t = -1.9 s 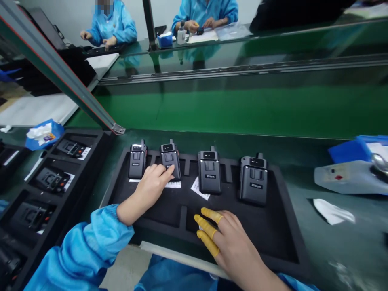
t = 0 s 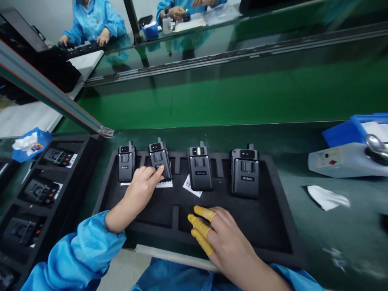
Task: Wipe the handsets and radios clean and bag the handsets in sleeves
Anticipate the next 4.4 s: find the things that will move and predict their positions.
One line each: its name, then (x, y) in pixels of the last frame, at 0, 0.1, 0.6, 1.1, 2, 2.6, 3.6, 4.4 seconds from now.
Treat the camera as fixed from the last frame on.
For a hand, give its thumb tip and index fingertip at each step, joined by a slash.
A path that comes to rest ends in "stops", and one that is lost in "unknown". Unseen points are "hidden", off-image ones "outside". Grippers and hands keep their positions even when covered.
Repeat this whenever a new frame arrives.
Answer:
left hand: (160, 177)/(164, 168) (160, 176)/(164, 168) (161, 173)/(163, 170) (158, 163)/(161, 169) (139, 183)/(144, 179) (124, 172)/(127, 170) stops
right hand: (197, 227)/(189, 222) (197, 228)/(189, 222) (198, 227)/(190, 221) (198, 227)/(190, 219) (184, 213)/(172, 207) (193, 230)/(180, 228) stops

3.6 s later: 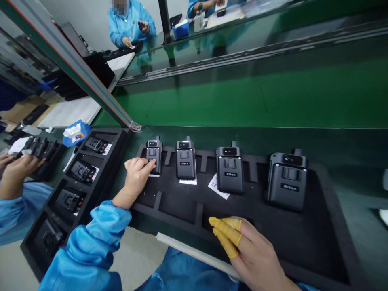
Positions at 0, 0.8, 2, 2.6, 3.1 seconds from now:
left hand: (152, 164)/(156, 162) (152, 165)/(156, 163) (137, 157)/(140, 163) (337, 259)/(311, 245) (328, 255)/(294, 230)
right hand: (226, 231)/(211, 225) (225, 230)/(209, 224) (224, 228)/(212, 222) (352, 284)/(328, 262) outside

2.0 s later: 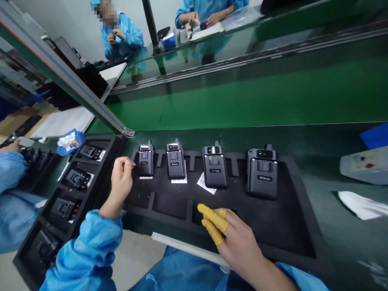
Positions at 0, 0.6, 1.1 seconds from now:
left hand: (131, 160)/(133, 165) (292, 230)/(279, 224) (289, 230)/(267, 214)
right hand: (211, 219)/(199, 214) (301, 247)/(286, 233) outside/(377, 273)

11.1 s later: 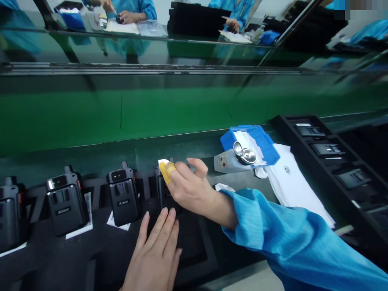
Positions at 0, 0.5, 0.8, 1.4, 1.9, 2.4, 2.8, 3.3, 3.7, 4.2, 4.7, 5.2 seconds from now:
small white cleaning wipe: (163, 165) (180, 167) (220, 181) (211, 237) (206, 256) (217, 263) (202, 245) (246, 155) (172, 166) (171, 166) (165, 194) (164, 199)
left hand: (176, 242)/(182, 222) (172, 243)/(180, 222) (173, 242)/(180, 222) (194, 273)/(198, 267) (193, 266)/(191, 276) (216, 278)/(200, 230) (210, 263)/(209, 238) (172, 249)/(186, 228) (172, 246)/(181, 220) (174, 245)/(180, 220) stops
right hand: (174, 175)/(171, 183) (190, 176)/(187, 186) (221, 182)/(213, 183) (216, 246)/(211, 241) (228, 262)/(219, 254) (239, 289)/(216, 268) (229, 289)/(206, 270) (258, 162)/(247, 161) (178, 174)/(169, 167) (180, 175)/(176, 185) (176, 204)/(169, 202) (178, 210)/(171, 208)

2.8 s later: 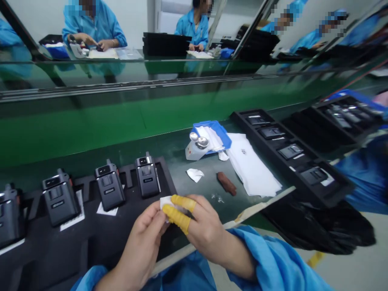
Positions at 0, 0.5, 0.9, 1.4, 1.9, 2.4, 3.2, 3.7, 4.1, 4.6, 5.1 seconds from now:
small white cleaning wipe: (166, 204) (201, 142) (145, 156) (148, 158) (143, 179) (142, 183) (144, 180) (155, 174) (154, 180) (205, 138) (175, 159)
left hand: (167, 208)/(173, 200) (151, 220)/(160, 201) (152, 219)/(158, 198) stops
right hand: (180, 221)/(164, 212) (207, 146)/(202, 147) (149, 160)/(144, 158) (154, 164)/(153, 173) (150, 183)/(147, 185) (152, 187)/(148, 189) (151, 187)/(151, 190) (163, 178)/(162, 184) (161, 186)/(162, 193) (213, 141)/(212, 146) (183, 162)/(179, 165)

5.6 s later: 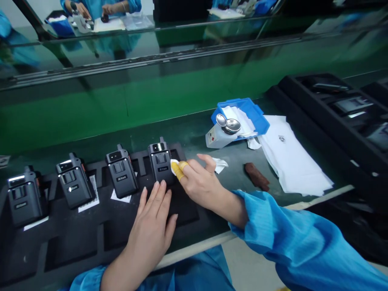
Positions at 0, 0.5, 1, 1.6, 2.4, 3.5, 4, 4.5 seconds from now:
small white cleaning wipe: (175, 167) (235, 122) (130, 150) (115, 154) (108, 158) (121, 153) (124, 168) (136, 161)
left hand: (171, 212)/(173, 191) (170, 214)/(173, 193) (133, 214)/(135, 196) (134, 213)/(137, 196) (135, 214)/(138, 196) (136, 215)/(138, 197) (131, 217)/(136, 202) (133, 216)/(137, 202)
right hand: (181, 171)/(182, 178) (246, 127)/(239, 135) (138, 153)/(136, 154) (120, 159)/(125, 165) (114, 162)/(119, 165) (127, 158)/(133, 166) (131, 171)/(130, 173) (143, 164)/(144, 172)

